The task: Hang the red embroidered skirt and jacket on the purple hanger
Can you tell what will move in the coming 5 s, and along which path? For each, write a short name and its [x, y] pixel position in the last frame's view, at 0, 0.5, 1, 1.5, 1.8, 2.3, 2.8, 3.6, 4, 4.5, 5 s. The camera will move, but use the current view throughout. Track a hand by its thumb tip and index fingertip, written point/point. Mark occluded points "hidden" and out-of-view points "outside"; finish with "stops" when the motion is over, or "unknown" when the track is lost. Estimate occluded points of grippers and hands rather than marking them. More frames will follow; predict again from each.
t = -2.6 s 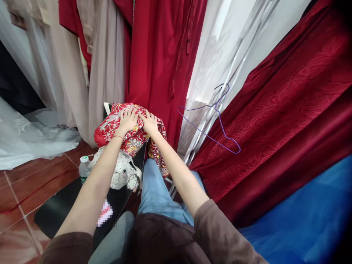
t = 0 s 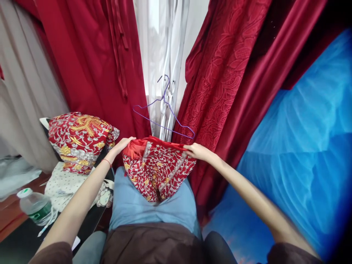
red embroidered skirt: [158, 169] [163, 164] [165, 162] [164, 162] [166, 162] [166, 163] [167, 165] [167, 165] [167, 167] [166, 165] [165, 162]
purple wire hanger: [164, 115] [164, 115] [164, 115] [164, 115] [164, 115] [164, 115] [164, 115] [158, 114] [155, 115] [156, 116] [153, 113]
left hand: [136, 136]/[135, 143] [141, 132]/[138, 133] [143, 127]/[139, 128] [146, 128]/[142, 131] [147, 127]/[146, 127] [136, 124]/[135, 133] [149, 137]/[148, 139] [164, 132]/[163, 134] [161, 133]/[160, 134] [162, 134]/[161, 136] [163, 134]/[165, 135]
right hand: [185, 151]/[184, 153] [195, 143]/[194, 145] [195, 137]/[196, 139] [193, 149]/[197, 152] [194, 155]/[200, 158] [196, 143]/[198, 146] [197, 140]/[197, 144] [196, 132]/[193, 135] [200, 137]/[197, 139] [197, 136]/[195, 139] [177, 117]/[178, 120]

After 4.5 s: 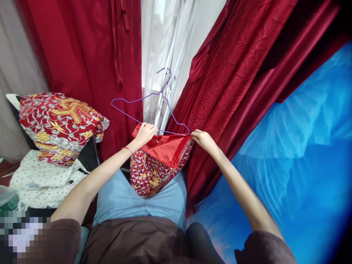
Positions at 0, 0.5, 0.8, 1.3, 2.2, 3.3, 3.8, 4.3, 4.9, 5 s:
red embroidered skirt: [158, 161] [158, 158] [154, 160] [155, 159] [152, 150] [157, 151] stops
purple wire hanger: [154, 110] [151, 107] [145, 104] [148, 102] [158, 102] [163, 102] [166, 96] stops
left hand: [157, 130]/[156, 132] [158, 130]/[159, 131] [147, 126]/[148, 122] [139, 134]/[135, 135] unknown
right hand: [192, 136]/[189, 137] [176, 114]/[175, 117] [167, 119]/[168, 123] [167, 121]/[167, 123] [182, 118]/[179, 108] [174, 122]/[181, 108] [156, 112]/[153, 111] [148, 112]/[144, 114] [142, 85]/[145, 81] [139, 92]/[140, 87]

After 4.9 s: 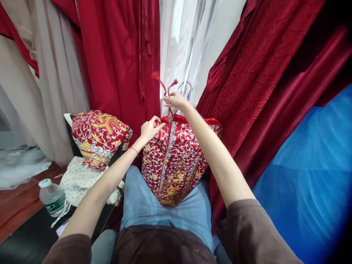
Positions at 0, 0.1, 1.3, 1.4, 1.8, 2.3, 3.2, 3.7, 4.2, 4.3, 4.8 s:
red embroidered skirt: [177, 160] [177, 160] [183, 156] [182, 156] [181, 154] [181, 155] [178, 154] [176, 156] stops
left hand: [163, 124]/[159, 122] [162, 124]/[158, 123] [158, 128]/[152, 121] [153, 140]/[150, 137] [161, 165]/[160, 167] [162, 166]/[163, 165] [165, 160]/[166, 161] [160, 155]/[158, 159] [153, 111]/[150, 116] [155, 113]/[149, 117] [151, 110]/[149, 111]
right hand: [163, 99]/[166, 96] [160, 106]/[162, 101] [164, 159]/[164, 161] [163, 159]/[163, 162] [163, 161]/[162, 163] [163, 160]/[164, 164] [167, 116]/[166, 118] [162, 125]/[162, 130] [207, 120]/[207, 127] [205, 126]/[207, 131] [204, 122]/[205, 123]

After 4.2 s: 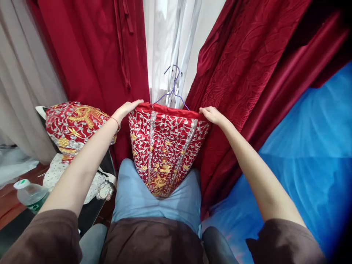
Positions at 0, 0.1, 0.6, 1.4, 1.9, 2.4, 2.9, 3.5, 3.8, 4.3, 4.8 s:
left hand: [140, 100]/[137, 106] [142, 103]/[136, 107] [136, 99]/[135, 100] [139, 102]/[139, 101] [133, 102]/[133, 103] [153, 102]/[152, 102] [150, 138]/[153, 139] [150, 153]/[151, 155] [148, 155]/[149, 154] [144, 152]/[145, 149] [151, 132]/[148, 137]
right hand: [197, 109]/[198, 116] [195, 115]/[197, 121] [194, 111]/[195, 113] [194, 107]/[191, 106] [196, 111]/[190, 111] [182, 116]/[179, 109] [153, 125]/[148, 133] [156, 149]/[155, 147] [155, 150]/[154, 149] [158, 149]/[155, 151] [152, 152]/[151, 155]

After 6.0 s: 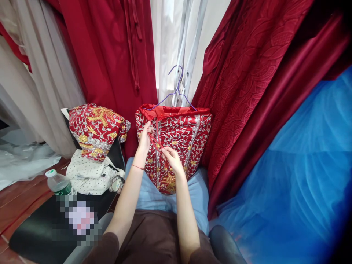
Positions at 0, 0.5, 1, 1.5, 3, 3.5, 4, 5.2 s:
left hand: [148, 121]/[150, 128] [138, 132]/[145, 137] unknown
right hand: [162, 149]/[160, 152] [167, 146]/[165, 147] [171, 145]/[168, 147] [163, 138]/[165, 136] [164, 113]/[163, 119] [165, 111]/[159, 116] [157, 121]/[154, 122] [180, 113]/[176, 110]

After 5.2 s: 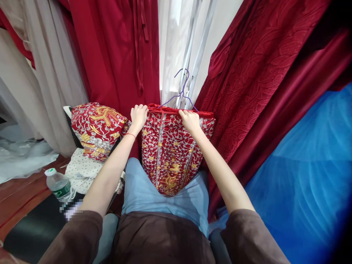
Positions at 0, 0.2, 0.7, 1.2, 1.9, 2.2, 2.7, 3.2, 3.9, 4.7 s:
red embroidered skirt: [174, 149] [174, 149] [173, 149] [174, 149] [174, 150] [173, 150] [173, 148] [174, 150] [179, 157] [179, 157]
red embroidered jacket: [98, 129] [98, 129] [98, 129] [98, 129] [98, 129] [98, 129] [98, 129] [111, 131] [145, 134] [167, 152]
left hand: [147, 110]/[148, 111] [147, 109]/[146, 110] [147, 112]/[151, 107] [147, 105]/[148, 104] [148, 110]/[150, 108] [157, 110]/[151, 112] [141, 120]/[137, 113] unknown
right hand: [184, 116]/[179, 112] [185, 116]/[180, 111] [201, 116]/[200, 110] [207, 116]/[207, 116] [208, 116]/[208, 112] [199, 117]/[203, 110] [199, 114]/[203, 110] [183, 122]/[184, 114] [161, 126]/[159, 127] [184, 125]/[190, 116]

